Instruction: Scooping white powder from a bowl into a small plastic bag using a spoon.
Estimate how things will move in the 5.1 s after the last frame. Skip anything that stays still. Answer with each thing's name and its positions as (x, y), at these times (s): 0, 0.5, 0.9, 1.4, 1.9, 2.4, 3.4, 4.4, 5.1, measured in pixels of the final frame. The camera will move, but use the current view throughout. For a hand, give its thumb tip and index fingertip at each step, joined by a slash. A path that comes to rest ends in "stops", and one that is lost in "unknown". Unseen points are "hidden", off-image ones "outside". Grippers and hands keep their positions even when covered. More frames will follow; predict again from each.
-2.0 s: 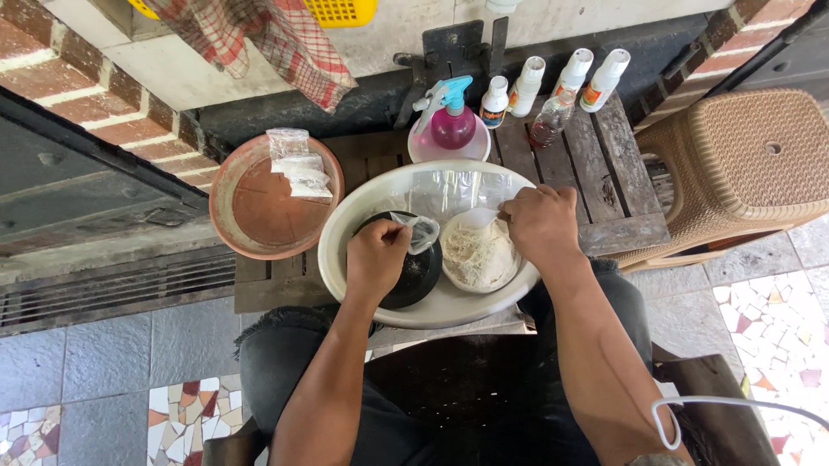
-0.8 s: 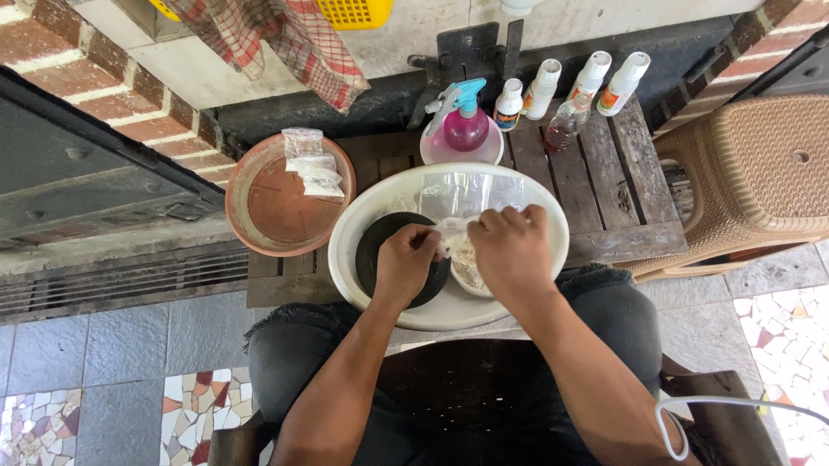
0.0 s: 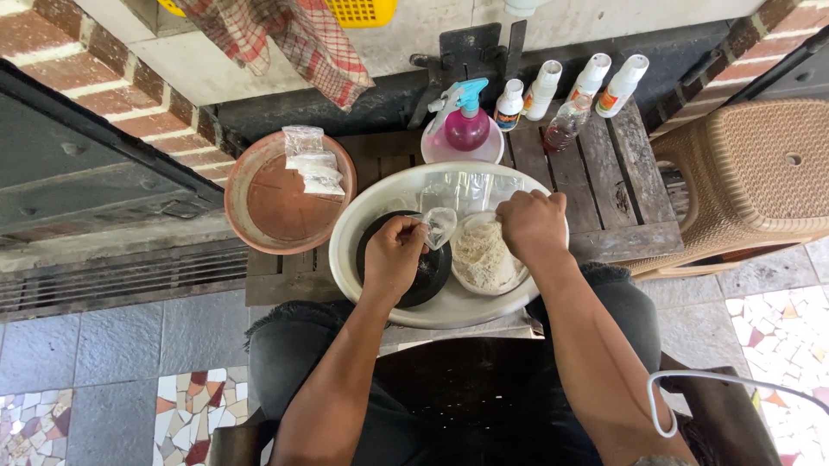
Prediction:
small clear plastic bag: (438, 228) (442, 229) (440, 228) (454, 240) (431, 221) (435, 220) (440, 223) (455, 237) (442, 234)
white plastic spoon: (490, 220) (490, 219) (502, 218) (470, 227) (498, 214) (493, 218) (492, 218) (481, 226) (477, 220)
left hand: (418, 228)/(422, 227) (426, 229)/(426, 229) (428, 232)/(427, 230) (449, 240)/(449, 236) (414, 225)/(420, 226) (419, 223)/(422, 225) (426, 223)/(426, 222) (450, 238)/(451, 235) (427, 234)/(431, 236)
right hand: (509, 215)/(504, 221) (514, 213)/(507, 222) (528, 204)/(526, 217) (490, 229)/(490, 240) (518, 204)/(514, 211) (513, 213)/(508, 216) (515, 213)/(510, 219) (507, 224)/(511, 231) (506, 220)/(504, 231)

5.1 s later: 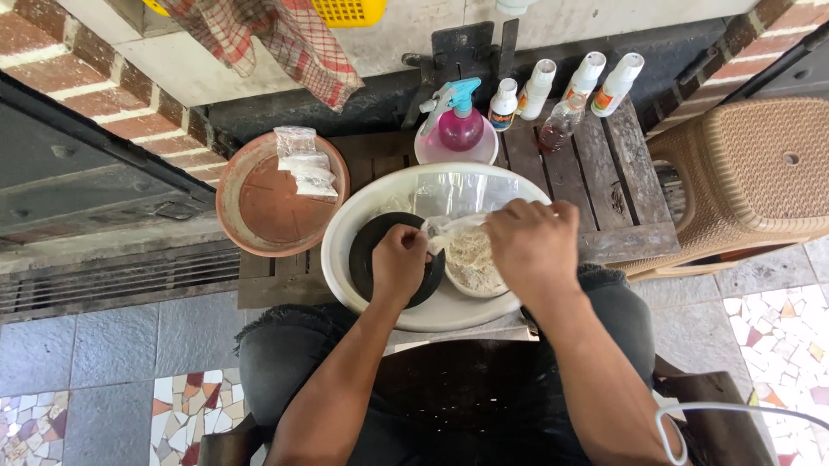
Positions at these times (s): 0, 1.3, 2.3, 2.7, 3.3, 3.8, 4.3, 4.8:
white plastic spoon: (470, 223) (483, 223) (466, 227) (481, 230) (483, 221) (480, 224) (482, 223) (498, 220)
left hand: (419, 236)/(424, 238) (405, 239)/(406, 239) (440, 242)/(439, 242) (416, 235)/(417, 238) (414, 233)/(417, 237) (417, 234)/(418, 236) (416, 233)/(418, 234) (429, 238)/(428, 238)
right hand: (499, 223)/(497, 234) (503, 218)/(501, 221) (496, 235)/(492, 248) (514, 229)/(511, 239) (503, 214)/(506, 219) (504, 217)/(503, 225) (509, 216)/(507, 221) (531, 213)/(528, 218)

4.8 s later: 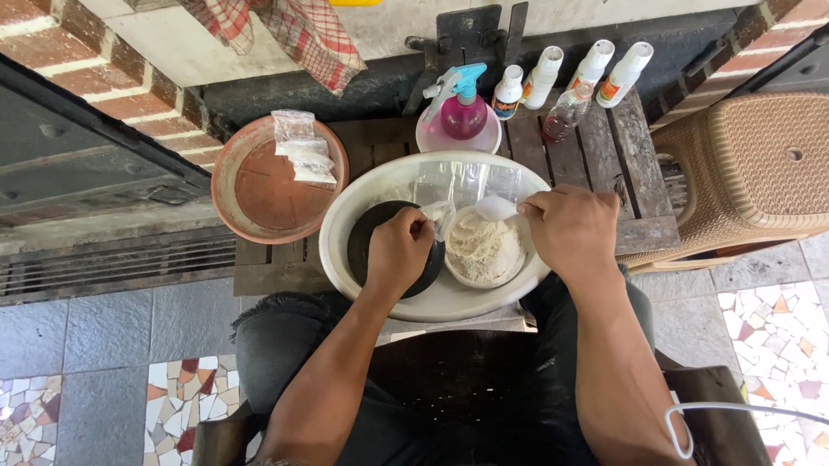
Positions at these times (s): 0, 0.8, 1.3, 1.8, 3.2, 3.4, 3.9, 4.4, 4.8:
small clear plastic bag: (439, 220) (444, 227) (443, 218) (444, 213) (442, 223) (441, 226) (433, 224) (428, 229) (422, 226)
white plastic spoon: (505, 208) (476, 210) (490, 213) (520, 209) stops
left hand: (429, 227)/(427, 227) (434, 226)/(436, 229) (433, 226)/(431, 224) (427, 211)/(429, 222) (430, 223)/(427, 222) (434, 227)/(425, 227) (414, 225)/(408, 232) (411, 231)/(405, 241) (401, 235)/(398, 241)
right hand: (533, 203)/(530, 209) (510, 208)/(510, 217) (513, 211)/(511, 213) (461, 218)/(461, 208) (461, 215)/(461, 209) (457, 225)/(451, 211) (455, 221)/(440, 203) (442, 233)/(444, 236) (446, 238)/(445, 241)

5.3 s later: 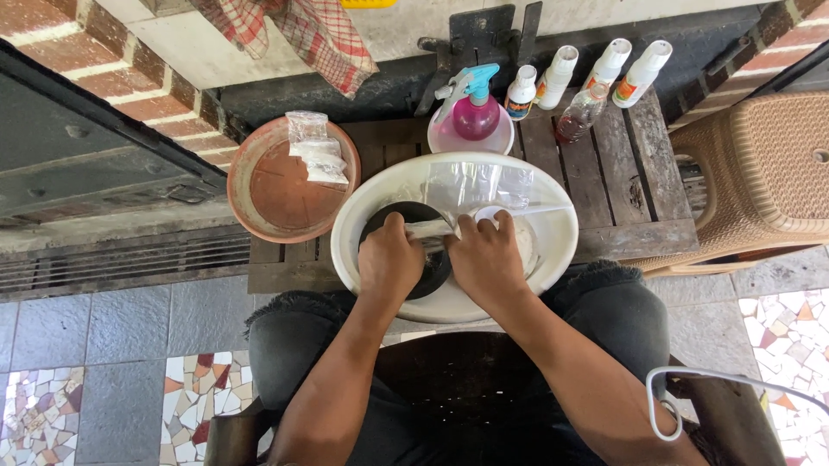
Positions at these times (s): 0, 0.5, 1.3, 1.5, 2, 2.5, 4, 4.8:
small clear plastic bag: (430, 230) (439, 230) (431, 234) (423, 234) (420, 233) (426, 238) (431, 247) (442, 244)
white plastic spoon: (521, 212) (521, 212) (484, 214) (499, 213) (500, 213) (496, 213) (502, 216) (507, 217)
left hand: (405, 237)/(404, 242) (427, 237)/(412, 236) (410, 231)/(407, 233) (404, 230)/(401, 235) (402, 231)/(396, 238) (408, 233)/(401, 240) (413, 233)/(414, 234) (431, 235)/(439, 225)
right hand: (461, 243)/(457, 245) (466, 232)/(460, 238) (494, 212)/(475, 209) (523, 211)/(518, 203) (537, 216)/(525, 223) (525, 212)/(518, 222) (529, 209)/(516, 214) (537, 214)/(527, 218)

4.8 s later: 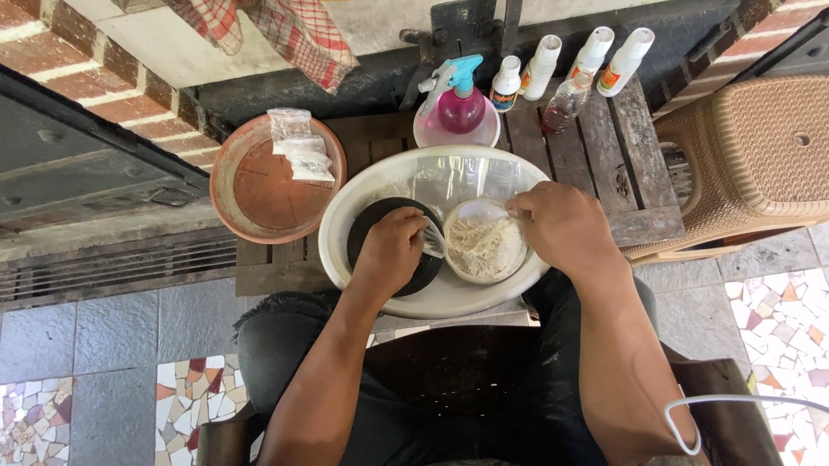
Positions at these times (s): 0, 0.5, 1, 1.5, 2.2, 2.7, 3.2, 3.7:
small clear plastic bag: (431, 239) (438, 242) (439, 242) (432, 230) (416, 230) (418, 232) (423, 231) (427, 233)
white plastic spoon: (494, 211) (458, 229) (449, 232) (442, 226) (487, 209) stops
left hand: (420, 230)/(427, 220) (429, 234)/(434, 220) (425, 238)/(434, 221) (413, 236)/(422, 216) (399, 232)/(400, 222) (404, 231)/(406, 218) (407, 229)/(411, 213) (414, 233)/(418, 212)
right hand: (525, 206)/(515, 210) (495, 220)/(490, 230) (484, 233)/(482, 251) (468, 251)/(470, 246) (502, 207)/(506, 214) (513, 207)/(510, 213) (511, 212)/(506, 214) (518, 213)/(505, 217)

